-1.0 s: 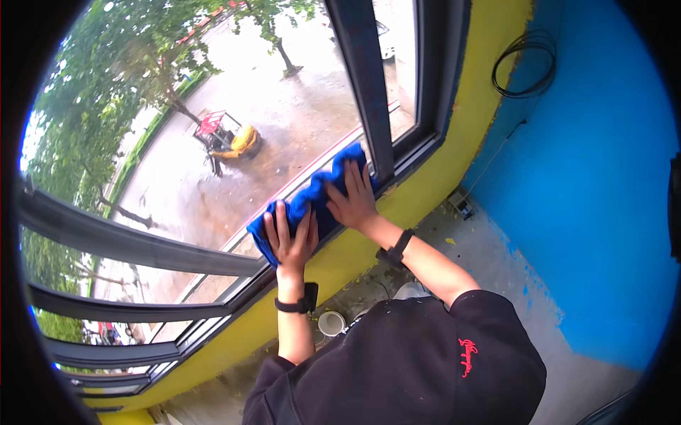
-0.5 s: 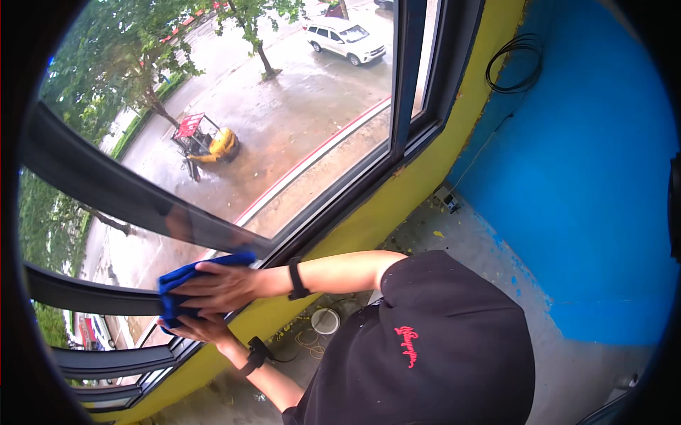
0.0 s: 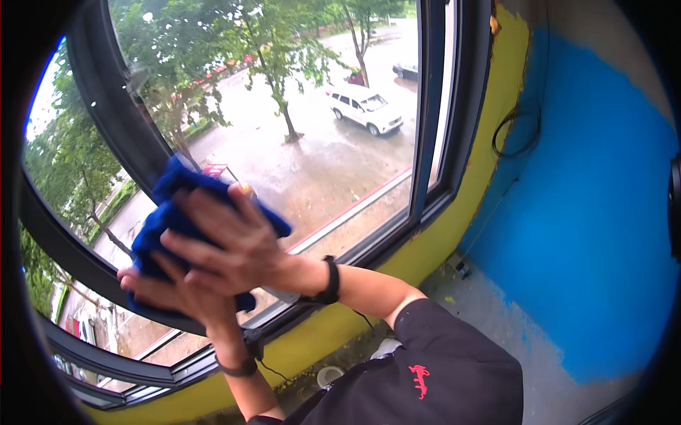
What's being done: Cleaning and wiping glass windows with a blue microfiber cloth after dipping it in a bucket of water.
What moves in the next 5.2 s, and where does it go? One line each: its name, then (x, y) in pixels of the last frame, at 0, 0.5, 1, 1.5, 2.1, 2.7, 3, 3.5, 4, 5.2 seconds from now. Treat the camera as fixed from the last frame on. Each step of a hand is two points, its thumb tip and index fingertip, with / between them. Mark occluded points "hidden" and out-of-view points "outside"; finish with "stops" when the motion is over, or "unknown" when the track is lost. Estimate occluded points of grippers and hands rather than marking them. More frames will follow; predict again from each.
blue microfiber cloth: (202, 234) (343, 35) (155, 6) (184, 219) (295, 297) (264, 310) (233, 329) (223, 338) (230, 350) (403, 306)
dark-framed sliding window pane: (282, 117) (282, 117) (282, 117) (282, 117) (271, 90) (283, 74) (264, 69) (210, 139) (200, 186) (265, 298)
left hand: (197, 250)/(153, 244) (359, 23)/outside unknown
right hand: (196, 274)/(176, 229) (357, 19)/outside unknown

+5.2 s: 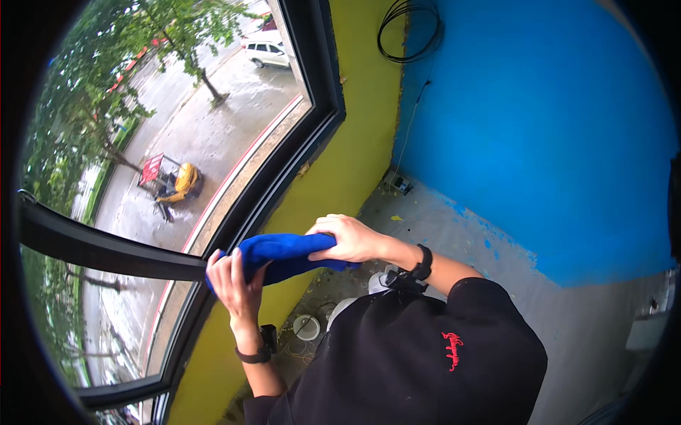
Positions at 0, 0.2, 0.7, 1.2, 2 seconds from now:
blue microfiber cloth: (285, 256) (336, 240) (343, 230) (306, 229) (247, 178)
left hand: (262, 262)/(235, 251) (309, 249)/(295, 224) (327, 250)/(325, 229) (294, 273)/(280, 260) (228, 213)/(218, 205)
right hand: (313, 260)/(309, 240) (358, 248)/(358, 232) (374, 230)/(367, 215) (333, 207)/(318, 195) (283, 144)/(280, 127)

